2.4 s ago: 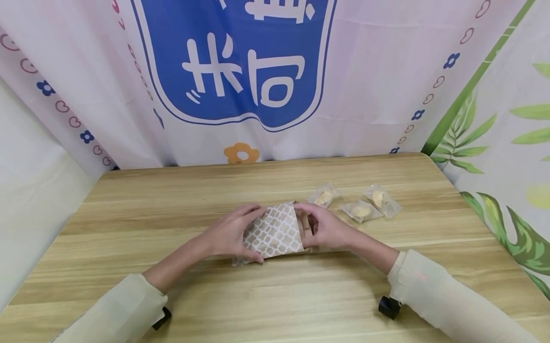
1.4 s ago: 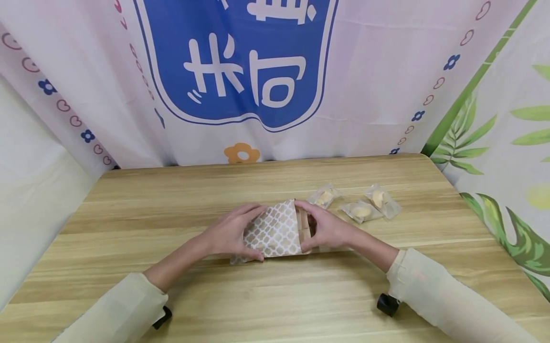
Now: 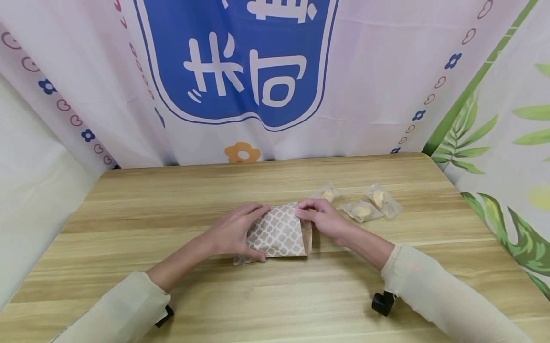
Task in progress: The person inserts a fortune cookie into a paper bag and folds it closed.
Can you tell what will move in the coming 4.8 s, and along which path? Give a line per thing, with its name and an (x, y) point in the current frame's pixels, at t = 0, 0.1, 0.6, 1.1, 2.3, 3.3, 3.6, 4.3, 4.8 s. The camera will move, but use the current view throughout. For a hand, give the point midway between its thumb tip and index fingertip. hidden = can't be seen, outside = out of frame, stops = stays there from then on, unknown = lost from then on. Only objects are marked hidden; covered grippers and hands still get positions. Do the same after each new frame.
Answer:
right hand: (288, 214) (290, 216) (289, 222) (291, 223) (309, 201) (317, 191) (317, 192) (317, 198) (313, 200)

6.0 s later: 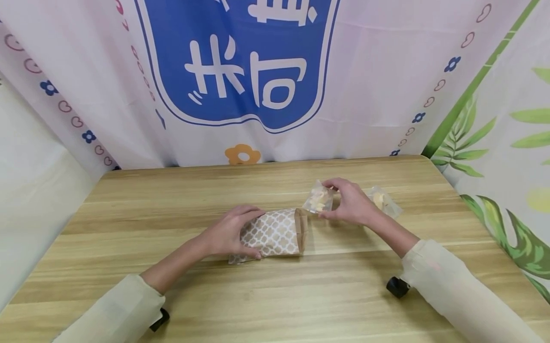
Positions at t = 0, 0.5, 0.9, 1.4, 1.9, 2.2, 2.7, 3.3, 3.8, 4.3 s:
fortune cookie in clear wrapper: (319, 199) (319, 202) (319, 209) (318, 220) (314, 226) (313, 226) (311, 226) (311, 230) (309, 232) (306, 231)
right hand: (314, 199) (314, 202) (315, 208) (313, 219) (308, 225) (307, 226) (306, 226) (306, 228) (304, 229) (301, 227)

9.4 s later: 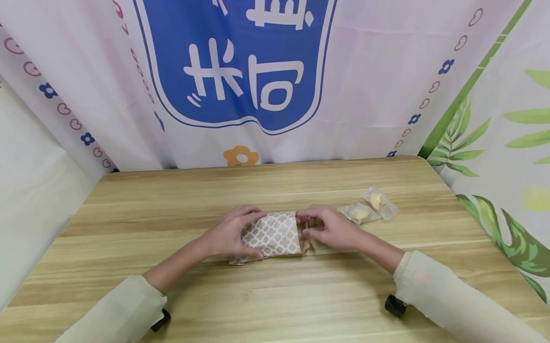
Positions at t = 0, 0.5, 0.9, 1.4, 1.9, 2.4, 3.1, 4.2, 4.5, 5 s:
fortune cookie in clear wrapper: (359, 213) (359, 213) (359, 213) (359, 213) (359, 213) (359, 213) (345, 216) (345, 216) (345, 216) (341, 218)
right hand: (292, 224) (301, 222) (307, 218) (321, 210) (334, 206) (339, 210) (329, 213) (338, 212) stops

